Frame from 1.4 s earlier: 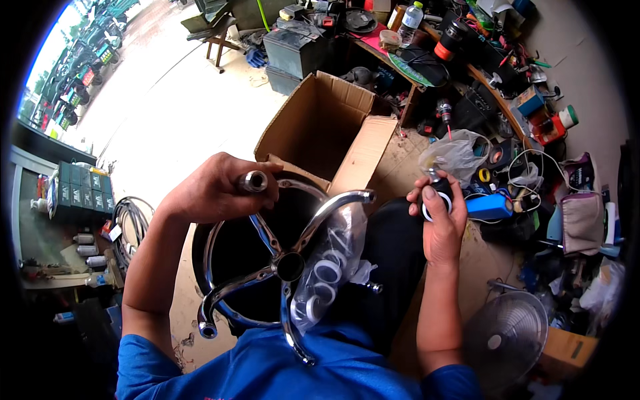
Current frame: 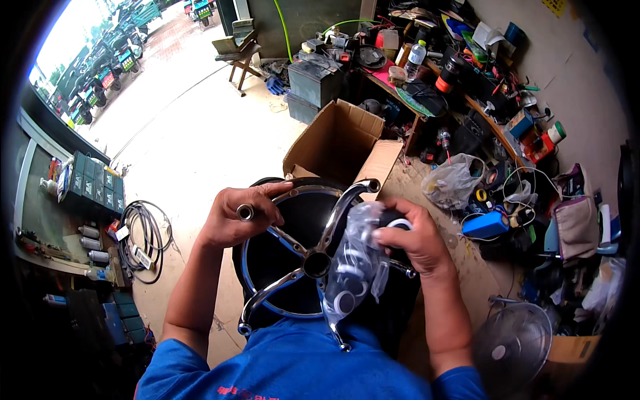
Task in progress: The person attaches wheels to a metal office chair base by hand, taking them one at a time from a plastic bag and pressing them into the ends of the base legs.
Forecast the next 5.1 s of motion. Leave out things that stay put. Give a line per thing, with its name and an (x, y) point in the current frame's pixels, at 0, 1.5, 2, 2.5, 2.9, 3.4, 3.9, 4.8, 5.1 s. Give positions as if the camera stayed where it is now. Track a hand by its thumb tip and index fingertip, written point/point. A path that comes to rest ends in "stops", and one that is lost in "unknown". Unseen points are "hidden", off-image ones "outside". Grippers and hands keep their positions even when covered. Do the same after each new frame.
chrome five-leg chair base with black round seat: (316, 264) (316, 264) (282, 262) (284, 261) (340, 250) (411, 272) (402, 295) (382, 276) (398, 277)
black and white caster wheel: (396, 226) (450, 255) (450, 258) (451, 262) (490, 200) (514, 192) (458, 186) (444, 173) (446, 170)
clear plastic bag of caster wheels: (353, 264) (445, 243) hidden hidden hidden hidden hidden hidden hidden
left hand: (267, 219)/(273, 224) (267, 226)/(268, 203) (219, 221)/(223, 221) (218, 227)/(222, 231) (278, 233)/(275, 233) (347, 273)/(347, 271) (325, 331)/(343, 312) (356, 206)/(353, 214) (371, 204)/(376, 213)
right hand: (382, 233)/(374, 213) (455, 246)/(458, 244) (425, 282)/(432, 279) (460, 255)/(460, 252) (494, 196)/(495, 174) (529, 181)/(517, 160) (467, 175)/(451, 161) (452, 161)/(439, 153) (448, 153)/(441, 148)

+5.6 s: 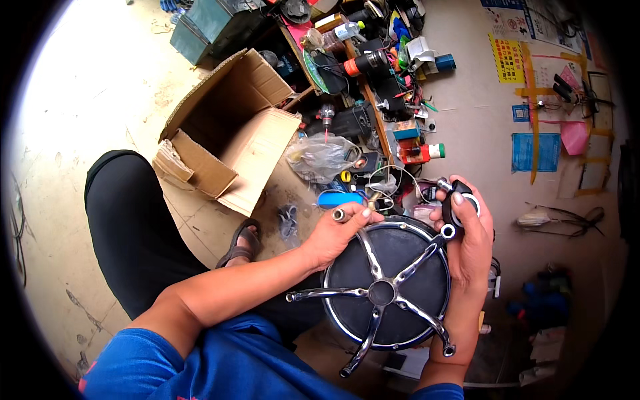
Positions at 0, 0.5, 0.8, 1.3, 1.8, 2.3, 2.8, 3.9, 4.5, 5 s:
chrome five-leg chair base with black round seat: (381, 293) (364, 302) (366, 307) (369, 304) (365, 300) (379, 295) (377, 294) (368, 295) (364, 305) (363, 303)
black and white caster wheel: (461, 204) (468, 244) (471, 258) (463, 246) (425, 225) (414, 214) (410, 212) (403, 207) (422, 226) (416, 221)
left hand: (369, 211)/(376, 220) (363, 218)/(373, 227) (366, 226)/(376, 234) (369, 239)/(377, 240) (362, 239)/(361, 241) (362, 254)/(361, 255) (356, 249)/(357, 248) (341, 240)/(347, 242) (348, 252)/(356, 249) (347, 250)/(350, 237)
right hand: (457, 195)/(452, 178) (471, 246)/(476, 207) (473, 265)/(480, 220) (471, 248)/(466, 217) (432, 215)/(422, 204) (419, 203)/(410, 198) (415, 200)/(406, 198) (400, 191)/(396, 190) (423, 213)/(421, 204) (417, 211)/(413, 202)

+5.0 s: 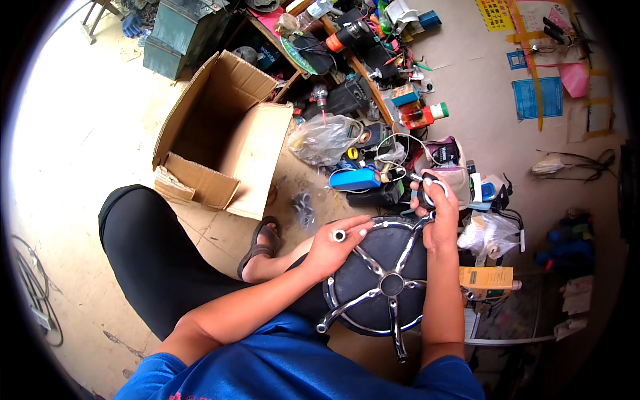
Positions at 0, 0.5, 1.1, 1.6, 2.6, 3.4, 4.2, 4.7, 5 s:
chrome five-leg chair base with black round seat: (391, 284) (393, 280) (390, 283) (385, 282) (285, 307) (292, 348) (301, 346) (297, 345) (295, 344)
black and white caster wheel: (431, 191) (427, 189) (429, 192) (426, 188) (388, 207) (381, 273) (329, 278) (326, 273) (333, 267)
left hand: (365, 232)/(367, 218) (365, 229)/(371, 218) (363, 232)/(370, 221) (362, 229)/(367, 220) (237, 235)/(221, 212) (235, 289)/(221, 251) (275, 294)/(278, 291) (280, 288)/(275, 290) (277, 285)/(273, 285)
right hand: (429, 180)/(424, 171) (426, 177)/(418, 168) (427, 179)/(420, 169) (428, 178)/(420, 167) (376, 221)/(380, 171) (352, 307)/(359, 252) (316, 307)/(301, 253) (318, 299)/(302, 249) (334, 288)/(308, 239)

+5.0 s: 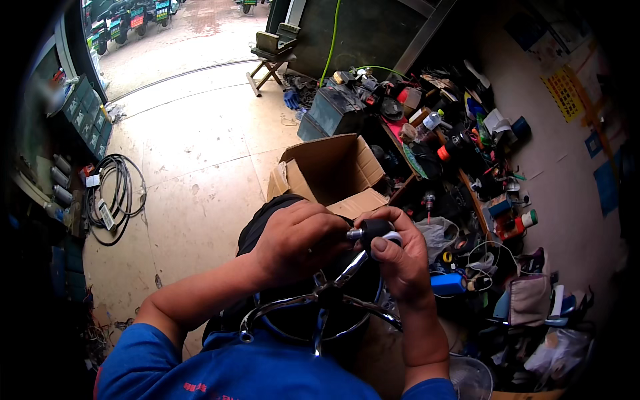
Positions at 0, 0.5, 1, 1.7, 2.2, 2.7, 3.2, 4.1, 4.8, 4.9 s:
black and white caster wheel: (379, 235) (376, 242) (374, 244) (370, 246) (373, 246) (374, 246) (371, 243) (364, 244) (362, 250) (362, 250)
left hand: (342, 245)/(340, 229) (342, 248)/(339, 231) (341, 247)/(345, 219) (336, 250)/(348, 208) (336, 252)/(349, 210) (325, 250)/(327, 188) (330, 253)/(332, 235) (333, 251)/(331, 242) stops
right hand: (374, 243)/(371, 217) (376, 243)/(368, 223) (371, 247)/(367, 224) (364, 253)/(362, 225) (366, 254)/(364, 225) (366, 254)/(365, 224) (360, 255)/(362, 223) (349, 256)/(350, 227) (341, 264)/(349, 231) (340, 263)/(349, 230)

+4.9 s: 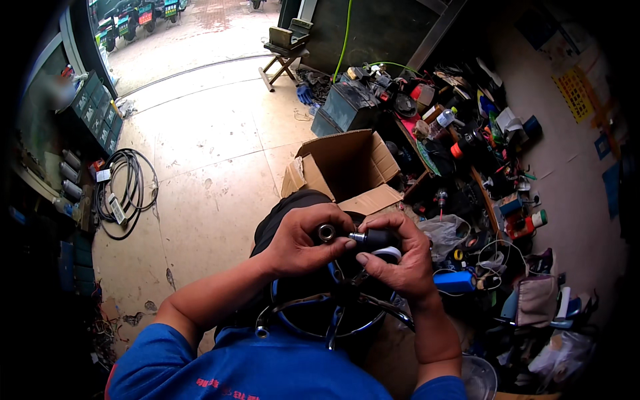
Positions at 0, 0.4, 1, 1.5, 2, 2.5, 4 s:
chrome five-leg chair base with black round seat: (345, 293) (342, 293) (338, 283) (335, 271) (334, 267) (332, 268) (324, 254)
black and white caster wheel: (381, 245) (389, 241) (370, 236) (370, 235) (368, 231) stops
left hand: (350, 245)/(348, 236) (349, 241)/(350, 232) (352, 234)/(359, 214) (340, 237)/(358, 208) (346, 241)/(354, 218) (350, 241)/(351, 223) (344, 227)/(352, 221)
right hand: (360, 258)/(368, 225) (365, 253)/(376, 219) (346, 245)/(359, 212) (349, 242)/(359, 209) (354, 241)/(356, 205) (359, 239)/(352, 203) (352, 236)/(355, 200)

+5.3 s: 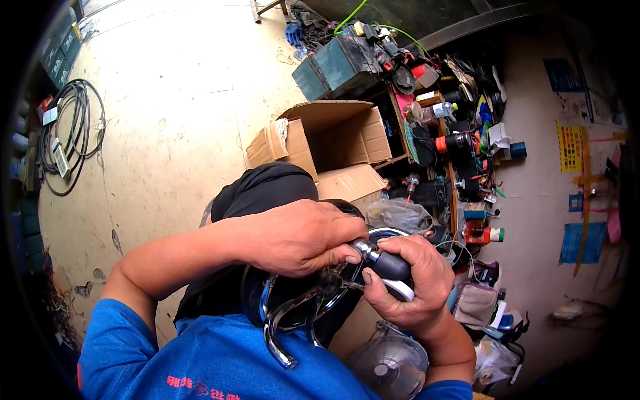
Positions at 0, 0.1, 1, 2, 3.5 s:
black and white caster wheel: (393, 274) (392, 274) (391, 274) (394, 284) (412, 264)
right hand: (366, 271)/(386, 242) (365, 271)/(386, 241) (365, 269)/(386, 242) (388, 293)/(394, 262) (452, 327)/(434, 264)

